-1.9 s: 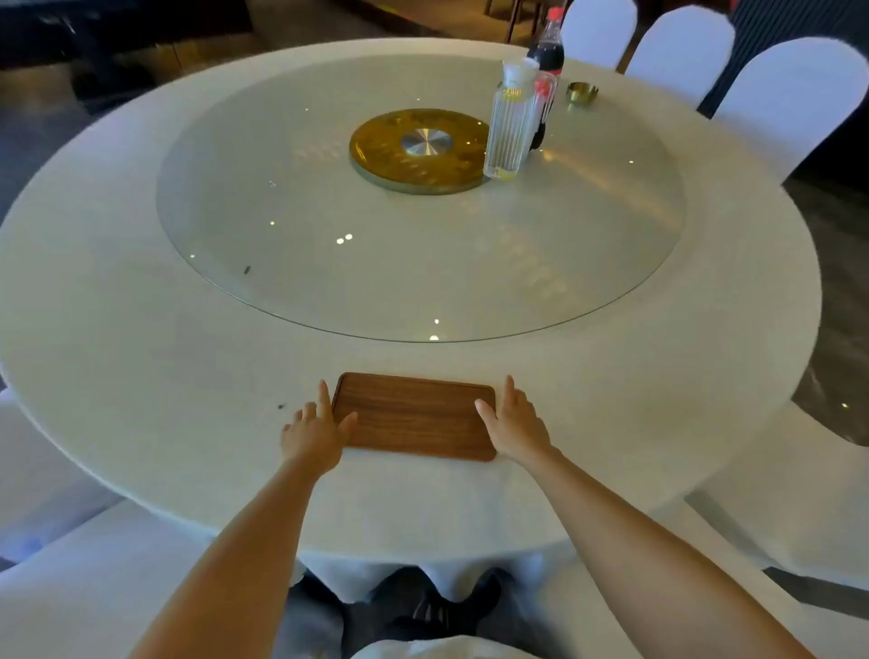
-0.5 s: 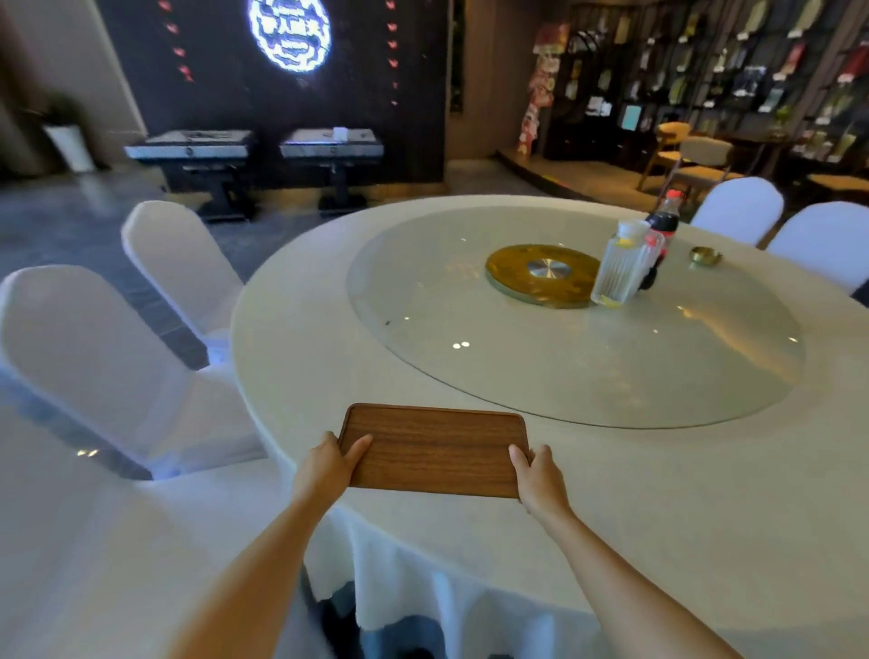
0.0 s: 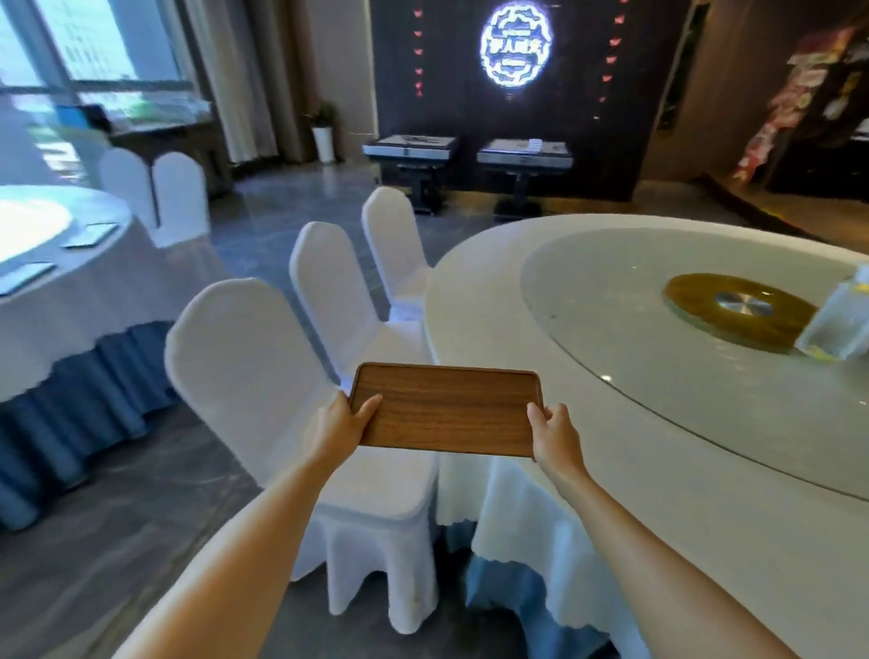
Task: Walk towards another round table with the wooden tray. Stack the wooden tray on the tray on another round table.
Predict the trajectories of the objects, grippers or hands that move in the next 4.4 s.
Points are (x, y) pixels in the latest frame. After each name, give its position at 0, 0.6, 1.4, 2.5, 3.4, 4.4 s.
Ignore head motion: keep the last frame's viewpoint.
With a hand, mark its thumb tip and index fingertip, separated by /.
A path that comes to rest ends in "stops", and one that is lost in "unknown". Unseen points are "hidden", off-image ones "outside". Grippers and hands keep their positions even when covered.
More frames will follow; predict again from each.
wooden tray: (447, 409) (154, 387) outside outside (14, 277) (21, 285)
left hand: (374, 392)/(350, 413) (60, 394)/(36, 422) outside outside outside outside
right hand: (531, 402)/(533, 419) (243, 354)/(249, 370) (79, 283)/(84, 295) (44, 222)/(52, 231) (35, 256)/(47, 258) (42, 260)/(52, 264)

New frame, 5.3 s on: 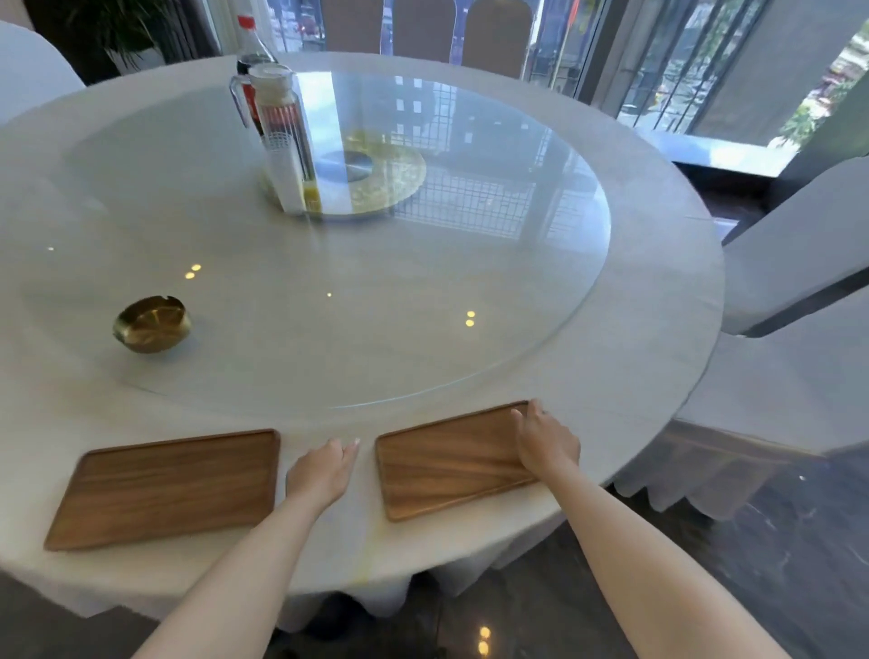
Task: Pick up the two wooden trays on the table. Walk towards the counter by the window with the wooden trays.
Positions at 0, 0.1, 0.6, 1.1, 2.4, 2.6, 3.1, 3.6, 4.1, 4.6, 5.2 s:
wooden tray with diagonal grain: (459, 459) (460, 458) (458, 456) (373, 419) (181, 484) (181, 484) (187, 481) (240, 461) (503, 438) outside outside
left hand: (353, 437)/(337, 459) (376, 447)/(364, 463) (376, 450)/(365, 467) (267, 412)/(263, 433) (63, 477)/(69, 501) (69, 474)/(75, 497) (110, 487)/(90, 504) (168, 449)/(146, 468) (446, 394)/(419, 399) outside/(845, 474) outside
right hand: (519, 406)/(531, 410) (534, 412)/(544, 417) (543, 426)/(548, 445) (464, 398)/(469, 417) (272, 456)/(279, 470) (273, 455)/(278, 468) (253, 463)/(275, 477) (307, 459)/(325, 471) (595, 495)/(599, 513) outside outside

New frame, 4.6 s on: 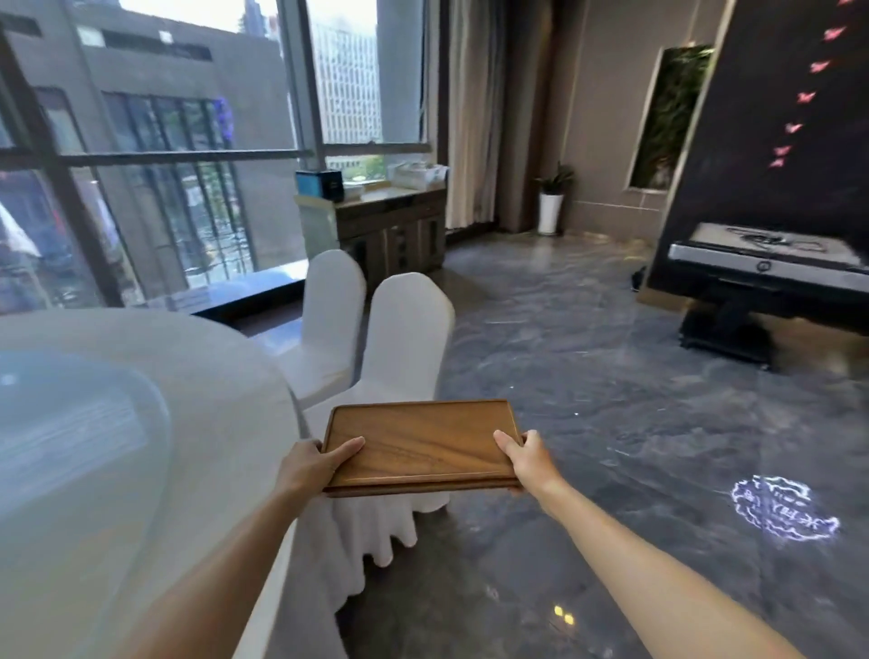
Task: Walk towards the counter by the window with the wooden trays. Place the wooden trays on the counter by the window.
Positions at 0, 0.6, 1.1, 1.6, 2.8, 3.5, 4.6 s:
wooden tray with diagonal grain: (422, 443) (506, 305) (522, 255) (519, 221) (469, 186) (435, 183) (389, 184)
left hand: (362, 438)/(340, 470) (470, 298)/(457, 316) (495, 250)/(486, 262) (500, 217)/(493, 229) (457, 185)/(453, 192) (425, 182)/(423, 185) (382, 184)/(381, 188)
right hand: (495, 428)/(511, 446) (553, 299)/(561, 313) (556, 250)/(562, 261) (545, 216)/(550, 224) (483, 183)/(485, 188) (446, 180)/(447, 184) (396, 182)/(399, 185)

